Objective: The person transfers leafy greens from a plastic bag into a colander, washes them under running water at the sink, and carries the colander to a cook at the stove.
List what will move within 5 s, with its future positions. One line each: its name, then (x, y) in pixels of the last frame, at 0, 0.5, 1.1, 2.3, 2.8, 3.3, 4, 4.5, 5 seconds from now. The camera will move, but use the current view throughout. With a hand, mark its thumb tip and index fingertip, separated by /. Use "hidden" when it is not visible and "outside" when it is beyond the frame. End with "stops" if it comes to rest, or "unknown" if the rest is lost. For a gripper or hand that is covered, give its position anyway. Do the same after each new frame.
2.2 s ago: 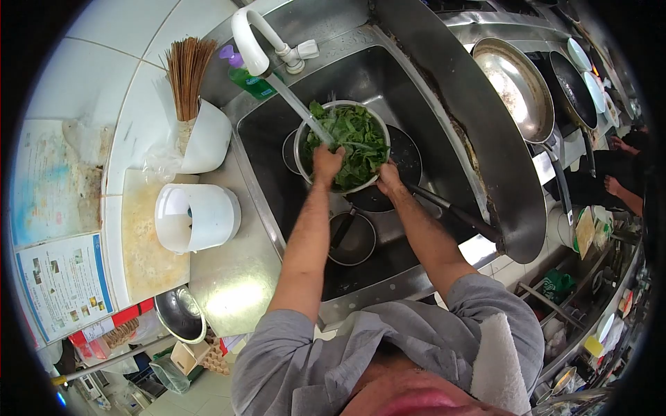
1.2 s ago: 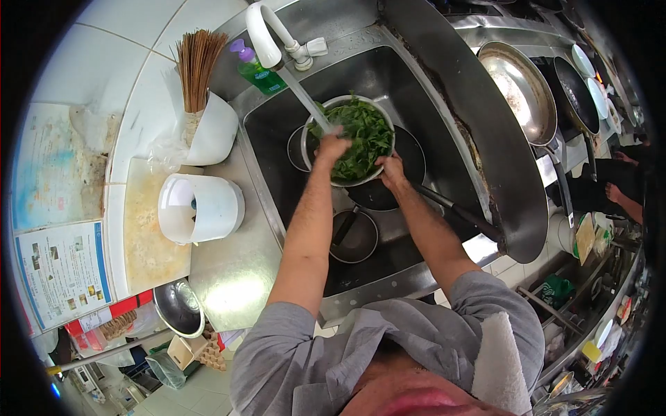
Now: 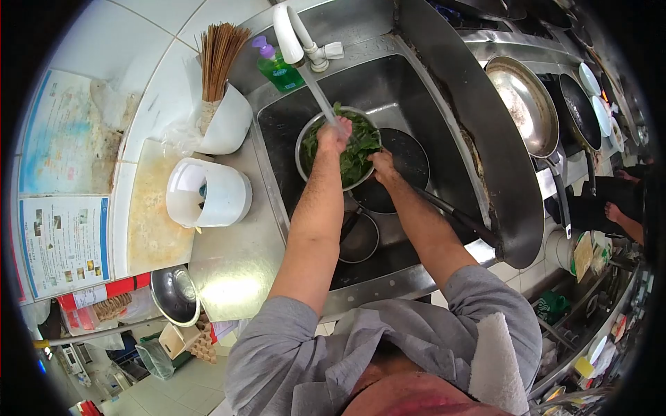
steel colander: (338, 149) (373, 149) (350, 165) (350, 148) (347, 155) (341, 146) (347, 149) (338, 147) (340, 152)
leafy greens: (346, 148) (377, 148) (346, 169) (344, 150) (348, 157) (337, 147) (349, 149) (337, 147) (338, 154)
left hand: (338, 117)/(341, 115) (329, 139)/(316, 130) (322, 186)/(324, 182) (328, 166)/(323, 160) (334, 184)/(323, 169) (332, 177)/(319, 161) (340, 182)/(325, 164) (333, 180)/(318, 166) (337, 185)/(323, 172)
right hand: (368, 157)/(369, 145) (410, 161)/(409, 153) (349, 165)/(343, 145) (351, 162)/(354, 144) (352, 166)/(343, 153) (347, 153)/(342, 132) (352, 146)/(349, 130) (358, 161)/(347, 134) (336, 118)/(337, 114)

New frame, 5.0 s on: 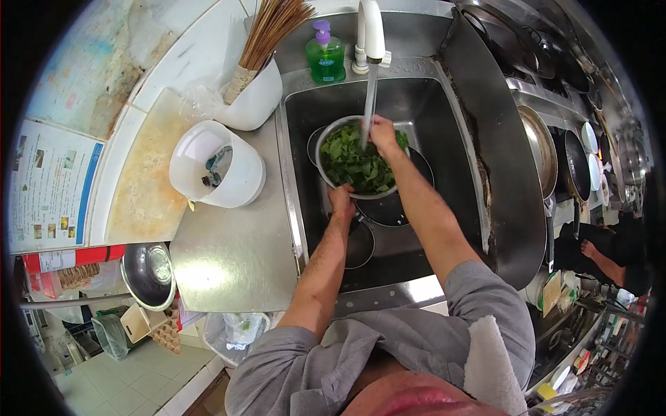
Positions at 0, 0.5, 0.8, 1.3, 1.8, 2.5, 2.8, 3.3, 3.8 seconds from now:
steel colander: (360, 157) (367, 173) (366, 165) (368, 162) (352, 155) (362, 160) (366, 161) (351, 152) (358, 147)
leafy greens: (359, 158) (370, 172) (368, 165) (368, 164) (354, 155) (362, 162) (366, 164) (355, 151) (357, 145)
left hand: (351, 189)/(338, 172) (349, 203)/(338, 185) (348, 196)/(338, 178) (350, 191)/(340, 174) (341, 185)/(327, 167) (350, 192)/(338, 176) (350, 191)/(339, 174) (344, 183)/(329, 166) (348, 178)/(335, 163)
right hand: (366, 123)/(367, 119) (376, 48)/(377, 50) (382, 69)/(394, 60) (360, 165)/(349, 146) (382, 174)/(368, 160) (360, 148)/(360, 127) (355, 168)/(351, 149) (371, 160)/(378, 146) (370, 158)/(370, 148)

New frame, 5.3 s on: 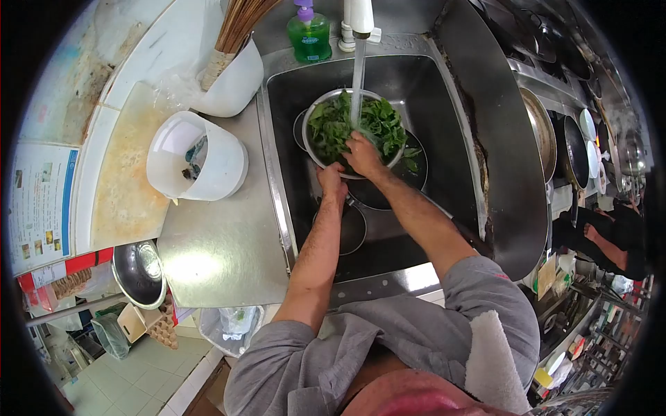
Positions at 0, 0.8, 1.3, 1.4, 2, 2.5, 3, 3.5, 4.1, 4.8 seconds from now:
steel colander: (353, 134) (336, 137) (361, 136) (367, 134) (350, 123) (354, 133) (349, 134) (360, 154) (369, 180) (463, 286)
leafy greens: (354, 129) (337, 136) (359, 138) (369, 134) (348, 121) (354, 127) (346, 135) (360, 154) (370, 177) (465, 285)
white faucet handle: (375, 35) (375, 35) (375, 35) (375, 35) (375, 35) (375, 35) (375, 35) (373, 35) (397, 38) (369, 34)
left hand: (343, 167)/(332, 152) (326, 171)/(315, 159) (346, 170)/(335, 155) (349, 169)/(339, 153) (340, 157)/(328, 144) (343, 166)/(331, 150) (337, 168)/(325, 152) (341, 189)/(332, 178) (332, 232)/(330, 217) (407, 328)/(417, 303)
right hand: (344, 155)/(347, 146) (404, 145)/(398, 137) (370, 116)/(371, 104) (355, 146)/(349, 128) (352, 138)/(349, 121) (337, 155)/(339, 142) (348, 131)/(348, 119) (370, 47)/(381, 32) (433, 24)/(430, 19) (522, 357)/(523, 349)

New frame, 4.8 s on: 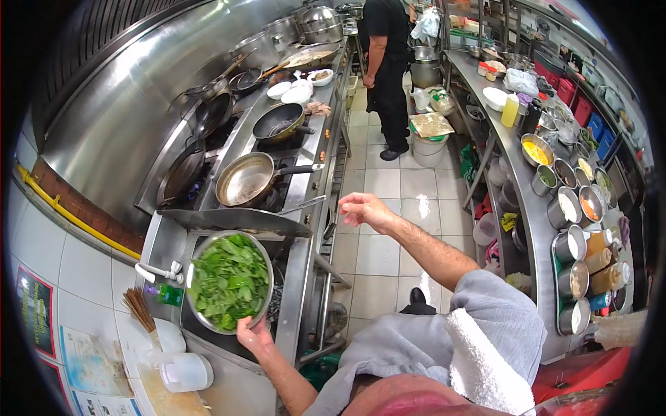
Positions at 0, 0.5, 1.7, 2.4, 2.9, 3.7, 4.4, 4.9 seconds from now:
steel colander: (230, 282) (306, 240) (434, 7) (430, 30) (411, 15) (381, 8) outside outside
leafy greens: (229, 281) (306, 238) (428, 14) (426, 34) (407, 22) (379, 13) (372, 4) (372, 4)
left hand: (250, 320)/(246, 308) (290, 302)/(283, 294) (374, 102)/(373, 101) (380, 87)/(378, 87) (380, 81)/(376, 81) (356, 61)/(354, 66) (383, 159)/(379, 165) (392, 137)/(386, 140)
right hand: (345, 206)/(341, 205) (436, 187)/(433, 189) (466, 144)/(465, 145) (456, 118)/(455, 120) (456, 118)/(455, 119) (441, 109)/(440, 112) (450, 128)/(450, 130) (451, 133)/(450, 134)

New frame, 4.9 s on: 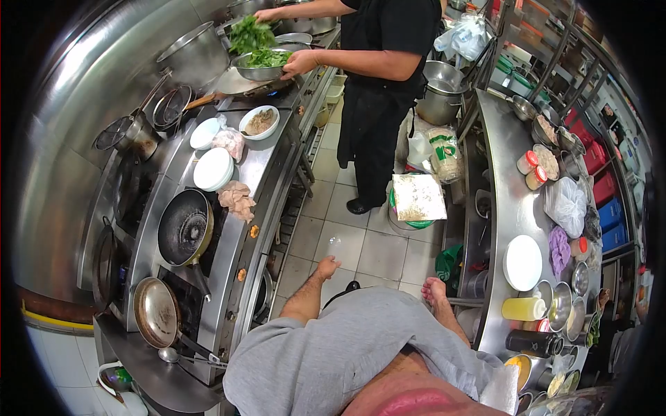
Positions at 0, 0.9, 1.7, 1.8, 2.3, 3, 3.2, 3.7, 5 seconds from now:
steel colander: (262, 67) (262, 67) (262, 67) (262, 67) (262, 67) (262, 67) (262, 67) (262, 67) (151, 325)
left hand: (340, 263)/(334, 256) (339, 269)/(333, 262) (339, 269)/(333, 263) (338, 269)/(331, 263) (335, 215)/(324, 207) (283, 100)/(262, 107) (271, 105)/(251, 115) (240, 100)/(228, 123) (172, 309)/(164, 302)
right hand: (428, 280)/(427, 278) (428, 290)/(428, 288) (430, 295)/(430, 293) (430, 295)/(430, 293) (428, 298)/(428, 295) (437, 310)/(437, 307) (442, 304)/(442, 301) (436, 299)/(436, 297) (415, 346)/(416, 343)

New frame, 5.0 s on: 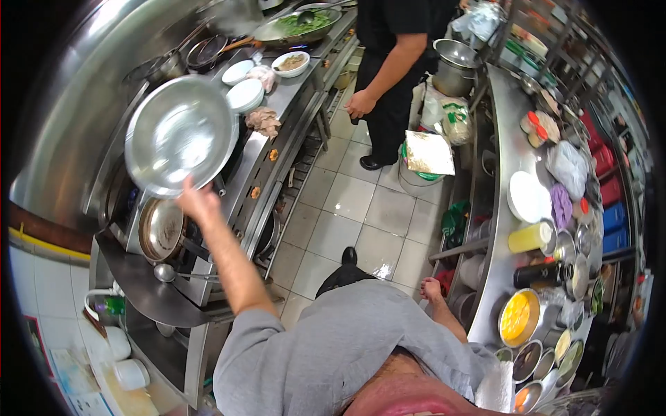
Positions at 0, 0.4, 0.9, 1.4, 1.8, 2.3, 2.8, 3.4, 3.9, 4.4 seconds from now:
steel colander: (181, 135) (111, 236) (289, 256) (472, 272) (603, 343) (571, 372) (578, 365) (578, 365) hidden hidden
left hand: (190, 174)/(182, 173) (131, 258)/(110, 262) (260, 267)/(254, 242) (323, 280)/(336, 257) (349, 278)/(344, 273) (349, 285)/(342, 277) (347, 259)/(342, 253) (320, 232)/(314, 228) (335, 244)/(328, 241) (348, 231)/(340, 228)
right hand: (421, 282)/(421, 280) (411, 294)/(411, 292) (331, 279)/(348, 258) (484, 312)/(497, 296) (579, 374)/(582, 375) (571, 379)/(562, 382) (513, 236)/(508, 229) (528, 196)/(517, 189) (497, 180)/(509, 175) (496, 185)/(505, 176)

